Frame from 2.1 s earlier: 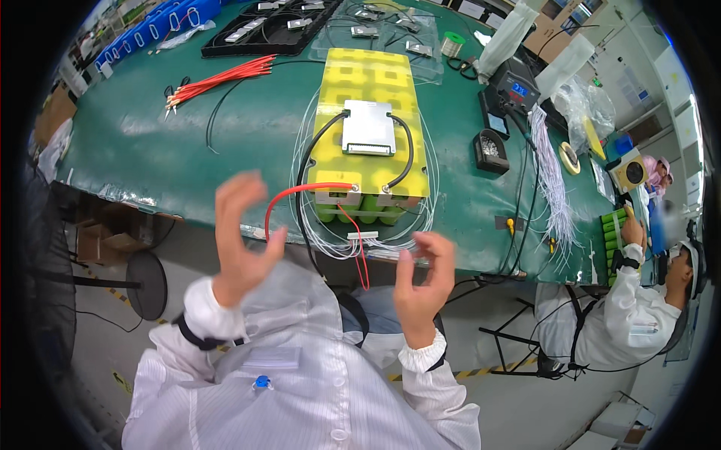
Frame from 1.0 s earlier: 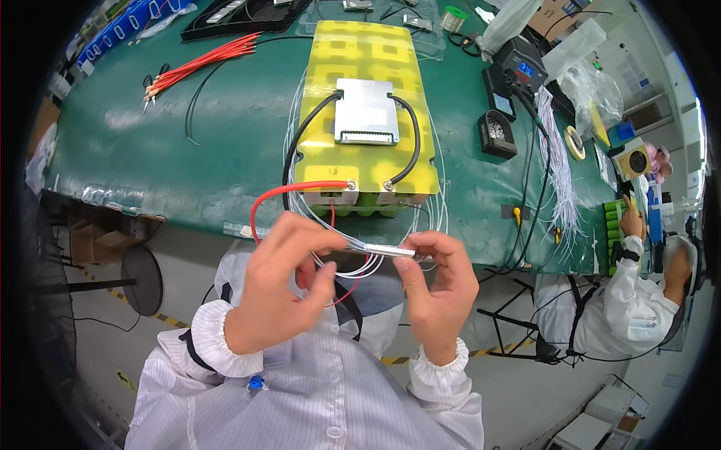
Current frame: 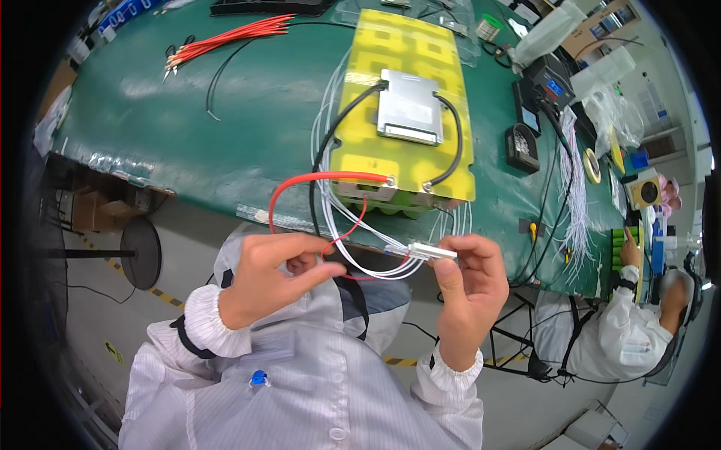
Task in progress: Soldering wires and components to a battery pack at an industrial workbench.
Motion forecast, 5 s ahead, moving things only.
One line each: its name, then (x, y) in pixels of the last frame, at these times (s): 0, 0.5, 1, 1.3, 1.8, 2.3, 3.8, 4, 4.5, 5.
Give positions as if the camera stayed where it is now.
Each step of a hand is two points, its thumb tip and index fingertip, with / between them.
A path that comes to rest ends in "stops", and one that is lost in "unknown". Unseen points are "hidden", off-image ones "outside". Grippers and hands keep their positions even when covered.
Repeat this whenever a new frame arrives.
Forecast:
white multi-pin connector with white wire harness: (431, 251) (442, 256) (442, 256) (446, 252) (420, 288) (402, 308) (401, 309) (403, 308) (414, 304) (428, 300)
thin red wire: (326, 254) (308, 235) (330, 249) (319, 248) (328, 249) (311, 238) (317, 242) (328, 243) (320, 246) (327, 233)
left hand: (336, 268)/(325, 256) (307, 247)/(305, 246) (336, 270)/(337, 265) (326, 263)/(327, 258) (328, 258)/(333, 249) (313, 236)/(319, 225) (314, 270)/(301, 261) (323, 257)/(313, 243) (315, 253)/(309, 248) (323, 248)/(321, 240)
right hand: (435, 261)/(450, 242) (444, 264)/(456, 249) (445, 265)/(452, 249) (448, 262)/(453, 248) (427, 281)/(436, 282) (411, 299)/(419, 307) (409, 303)/(416, 311) (410, 303)/(416, 307) (416, 298)/(424, 301) (426, 293)/(440, 299)

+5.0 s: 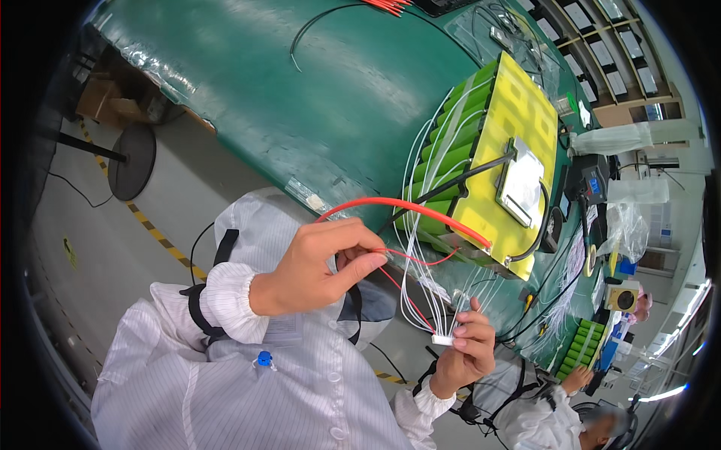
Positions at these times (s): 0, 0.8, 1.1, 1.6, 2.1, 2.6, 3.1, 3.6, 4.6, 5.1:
white multi-pin connector with white wire harness: (443, 340) (441, 340) (437, 341) (430, 338) (420, 339) (411, 333) (401, 324) (392, 321) (388, 332) (391, 332)
thin red wire: (383, 251) (397, 280) (392, 276) (383, 282) (374, 272) (384, 272) (350, 268) (340, 272) (355, 287) (358, 279)
left hand: (375, 266)/(377, 258) (399, 305)/(403, 294) (393, 309)/(400, 294) (384, 324)/(398, 311) (372, 297)/(384, 279) (370, 282)/(378, 266) (385, 291)/(384, 298) (380, 291)/(375, 293) (393, 325)/(399, 303) (391, 324)/(398, 302)
right hand: (446, 334)/(455, 343) (444, 335)/(452, 344) (441, 335)/(450, 343) (432, 334)/(444, 339) (419, 340)/(431, 342) (415, 338)/(428, 338) (416, 332)/(438, 330) (414, 313)/(410, 313) (422, 307)/(419, 295) (427, 297)/(432, 296)

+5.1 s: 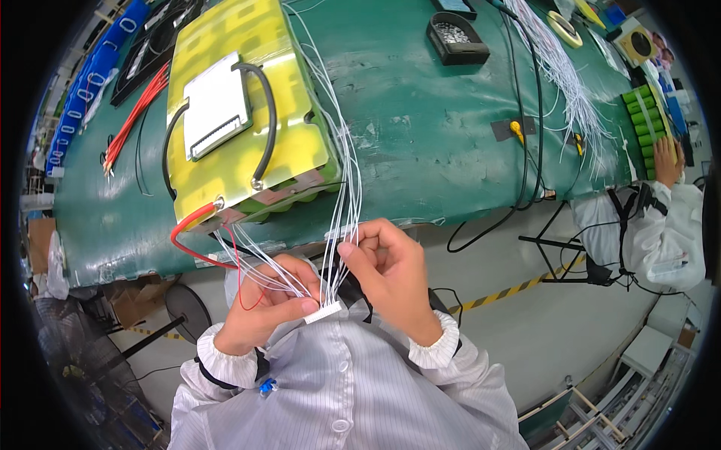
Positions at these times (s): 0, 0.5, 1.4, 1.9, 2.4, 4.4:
white multi-pin connector with white wire harness: (323, 313) (338, 302) (332, 298) (331, 294) (337, 292) (351, 294)
thin red wire: (242, 296) (242, 294) (263, 292) (267, 294) (273, 291) hidden
left hand: (315, 307)/(312, 281) (324, 295)/(338, 264) (329, 297)/(338, 284) (331, 291)/(337, 259) (339, 287)/(332, 234) (360, 283)/(357, 244)
right hand: (345, 250)/(353, 243) (388, 235)/(383, 233) (367, 249)/(364, 219) (350, 241)/(356, 206) (340, 275)/(363, 205) (417, 307)/(461, 220)

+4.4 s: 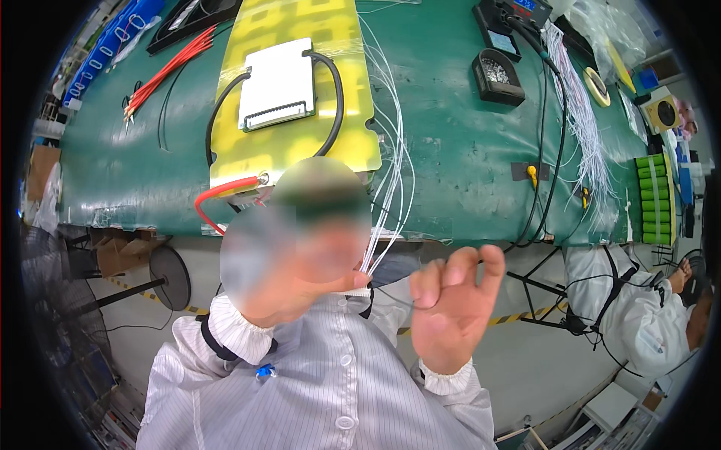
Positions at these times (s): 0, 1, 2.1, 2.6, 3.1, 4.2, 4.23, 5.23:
white multi-pin connector with white wire harness: (357, 291) (351, 292) (338, 286) stops
thin red wire: hidden (268, 240) (288, 235) (280, 222) stops
black-handled soldering iron: (528, 36) (528, 36) (528, 36) (528, 36) (525, 34) (393, 304) (385, 300) (369, 288)
left hand: (365, 283)/(368, 246) (267, 238)/(295, 242) (278, 252)/(290, 236) (252, 185)/(281, 205) (269, 221)/(286, 234) (272, 238)/(278, 237) (273, 237)/(278, 237) (278, 239)/(281, 245)
right hand: (418, 314)/(472, 244) (365, 283)/(380, 249) (424, 255)/(427, 232) (555, 52)/(542, 53) (546, 33)/(537, 38) (388, 340)/(425, 323) (379, 335)/(410, 321) (355, 309)/(371, 308)

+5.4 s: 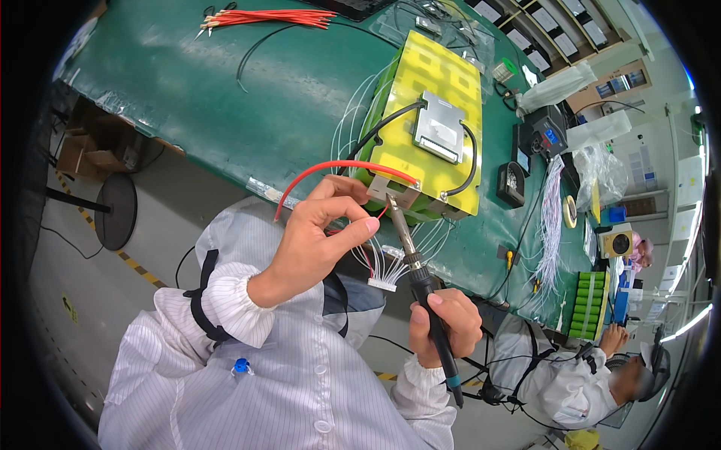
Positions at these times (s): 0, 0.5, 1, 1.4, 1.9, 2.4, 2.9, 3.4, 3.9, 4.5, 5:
white multi-pin connector with white wire harness: (382, 285) (382, 285) (382, 285) (382, 285) (377, 278) (373, 284) (367, 289) (368, 293) (370, 296) (373, 278) (373, 278)
thin red wire: (381, 214) (378, 218) (340, 260) (334, 248) (371, 261) (369, 262) (361, 243) (356, 245) (319, 236) (364, 229) (356, 248)
black-handled soldering iron: (425, 288) (442, 306) (474, 304) (464, 302) (443, 287) (442, 289) (439, 288) (445, 296) (445, 297) (483, 320) (451, 281)
left hand: (372, 229)/(368, 235) (364, 235)/(362, 235) (335, 243)/(339, 248) (321, 261)/(316, 235) (366, 253)/(366, 255) (354, 263)/(358, 258) (345, 272)/(359, 265) (366, 267)/(358, 272) (304, 223)/(318, 231) (353, 228)/(366, 227) (372, 216)/(381, 221)
right hand: (414, 303)/(438, 300) (436, 331)/(460, 316) (425, 330)/(457, 319) (392, 300)/(441, 313) (390, 281)/(433, 285) (381, 284)/(431, 291) (370, 289)/(426, 293) (372, 293)/(429, 301) (374, 297)/(429, 304) (453, 333)/(478, 333) (477, 330)/(486, 306)

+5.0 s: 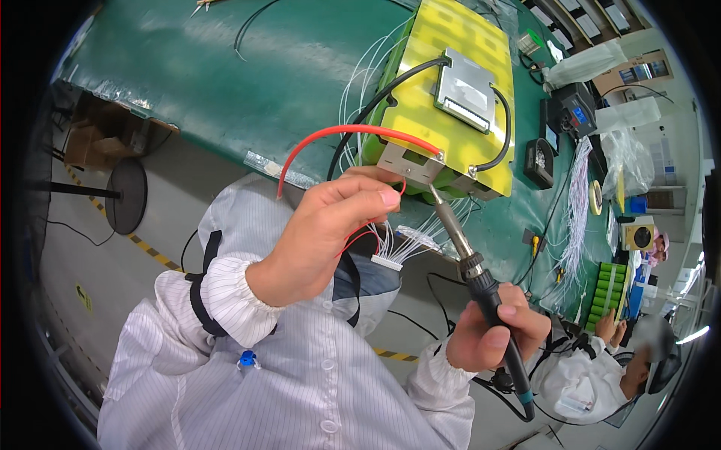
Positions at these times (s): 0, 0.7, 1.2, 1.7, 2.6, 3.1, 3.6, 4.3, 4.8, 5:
thin red wire: (366, 231) (355, 236) (348, 241) (345, 243) (341, 244) (340, 246) (348, 240) (334, 207) (312, 198) (306, 192)
black-handled soldering iron: (483, 289) (475, 272) (472, 268) (477, 265) (475, 264) (490, 276) (579, 261) (582, 145) (599, 142) (599, 142)
left hand: (385, 193)/(397, 199) (388, 189)/(397, 198) (388, 190)/(397, 199) (389, 190)/(399, 198) (391, 187)/(399, 197) (390, 186)/(400, 196) (380, 185)/(389, 197) (308, 249)/(323, 225) (328, 233)/(334, 220) (362, 253)/(362, 245)
right hand: (504, 338)/(515, 306) (487, 315)/(502, 283) (484, 312)/(499, 285) (497, 304)/(505, 280) (497, 304)/(507, 279) (512, 327)/(516, 295) (589, 279)/(587, 264) (580, 135)/(576, 134) (560, 179)/(555, 174) (439, 266)/(444, 266)

